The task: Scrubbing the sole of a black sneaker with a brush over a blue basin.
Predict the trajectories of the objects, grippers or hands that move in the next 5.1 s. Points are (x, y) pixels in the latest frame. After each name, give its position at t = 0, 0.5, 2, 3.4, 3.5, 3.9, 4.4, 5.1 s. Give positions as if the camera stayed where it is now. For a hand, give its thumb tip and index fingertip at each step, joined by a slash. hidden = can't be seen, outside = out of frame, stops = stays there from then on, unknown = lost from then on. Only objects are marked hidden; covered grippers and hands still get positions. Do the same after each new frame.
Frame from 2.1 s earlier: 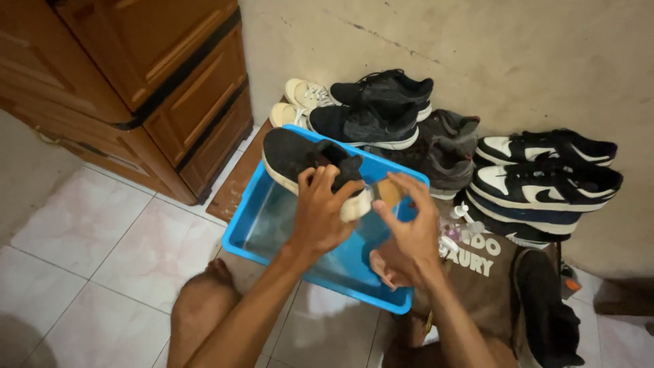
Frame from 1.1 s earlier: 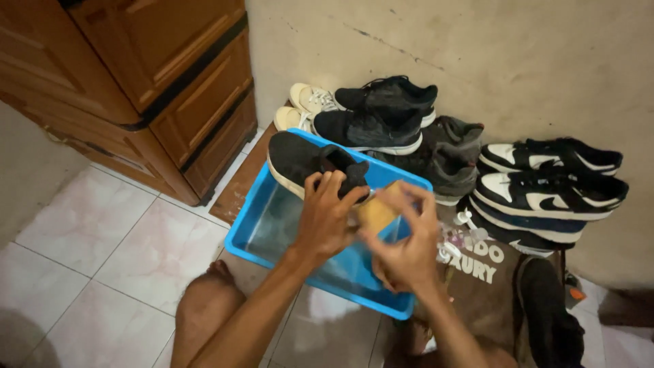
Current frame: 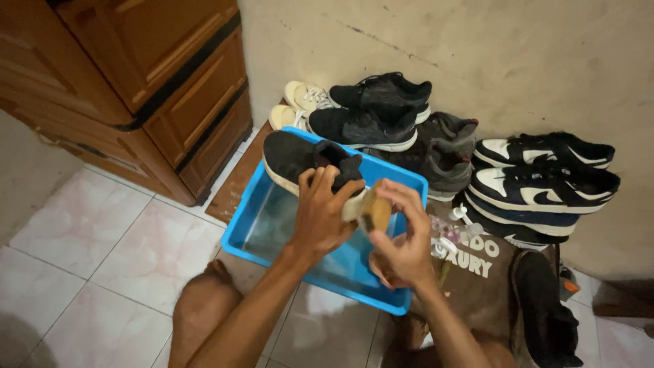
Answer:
wooden scrub brush: (375, 213) (379, 205) (378, 195) (386, 190) (376, 204) (376, 207) (372, 210) (389, 197)
right hand: (364, 229)/(377, 188) (374, 216)/(379, 185) (378, 205)/(377, 176) (375, 203)/(386, 173) (357, 217)/(372, 179) (359, 223)/(377, 184) (348, 239)/(366, 192) (375, 209)/(399, 185)

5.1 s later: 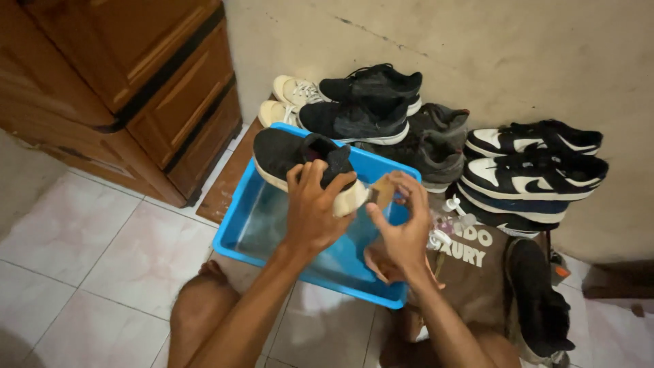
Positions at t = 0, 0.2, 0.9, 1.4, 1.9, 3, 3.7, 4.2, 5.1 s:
wooden scrub brush: (381, 191) (370, 209) (377, 188) (375, 184) (375, 184) (369, 208) (377, 192) (384, 187) (376, 197)
right hand: (367, 204)/(391, 179) (345, 230)/(377, 197) (372, 200)/(376, 173) (374, 192)/(375, 171) (374, 189)/(371, 169) (348, 226)/(368, 186) (366, 208)/(384, 181) (360, 211)/(377, 181) (361, 210)/(375, 176)

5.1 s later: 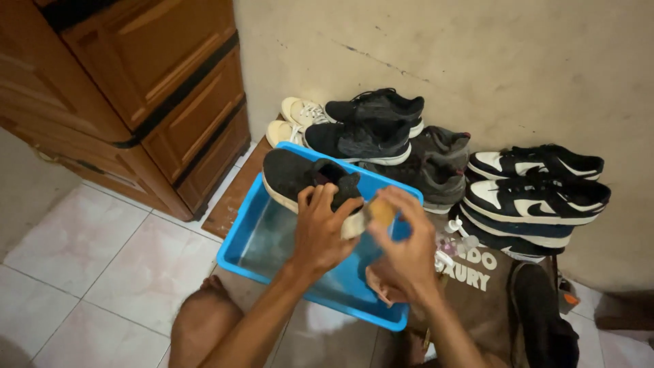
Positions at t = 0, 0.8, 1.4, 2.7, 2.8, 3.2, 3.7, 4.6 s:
wooden scrub brush: (379, 213) (379, 207) (376, 208) (388, 203) (372, 228) (379, 216) (369, 228) (378, 211)
right hand: (364, 226)/(378, 193) (382, 213)/(382, 194) (378, 215)/(377, 192) (374, 215)/(389, 186) (349, 239)/(369, 205) (358, 235)/(389, 207) (341, 254)/(372, 217) (367, 224)/(376, 190)

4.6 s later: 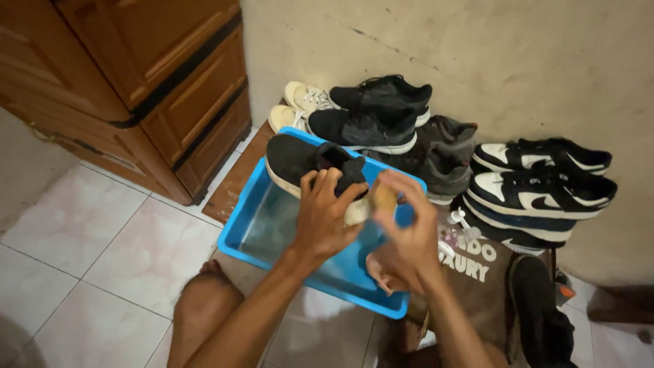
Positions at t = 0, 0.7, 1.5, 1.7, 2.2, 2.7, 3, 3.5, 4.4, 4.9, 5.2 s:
black sneaker with white sole: (315, 172) (315, 172) (319, 172) (321, 173) (324, 175) (321, 175) (320, 175) (321, 173) (320, 176) (319, 173) (335, 174)
wooden scrub brush: (382, 200) (384, 196) (393, 197) (388, 199) (386, 198) (381, 193) (383, 200) (386, 197) (383, 211) (394, 199) (398, 200)
left hand: (359, 218)/(365, 187) (359, 215)/(365, 187) (363, 213)/(370, 187) (362, 213)/(370, 190) (366, 213)/(370, 192) (363, 213)/(369, 191) (363, 215)/(368, 192) (363, 213)/(368, 188) (362, 220)/(367, 192) (363, 212)/(368, 186) (368, 208)/(361, 181)
right hand: (370, 213)/(380, 179) (379, 208)/(384, 182) (382, 206)/(393, 180) (376, 210)/(384, 180) (391, 210)/(383, 182) (388, 199)/(381, 179) (376, 215)/(376, 181) (384, 207)/(389, 182) (365, 225)/(376, 185) (378, 209)/(394, 180) (419, 188)/(407, 184)

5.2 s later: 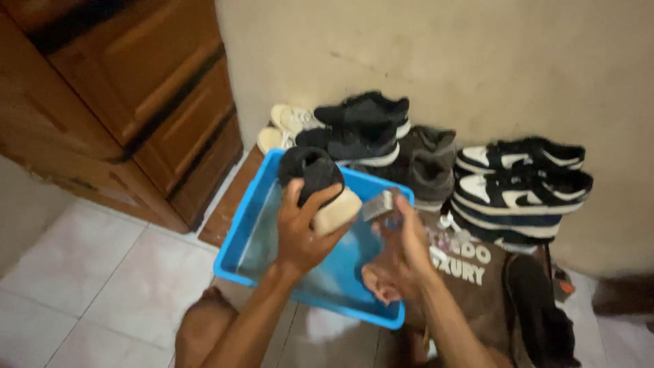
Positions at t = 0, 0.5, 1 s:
black sneaker with white sole: (316, 186) (366, 185) (378, 171)
wooden scrub brush: (381, 206) (397, 202) (400, 210)
left hand: (350, 216)/(340, 191) (381, 242)/(371, 219) (371, 238)/(367, 201)
right hand: (399, 193)/(390, 191) (417, 197)/(373, 193) (421, 212)/(394, 198)

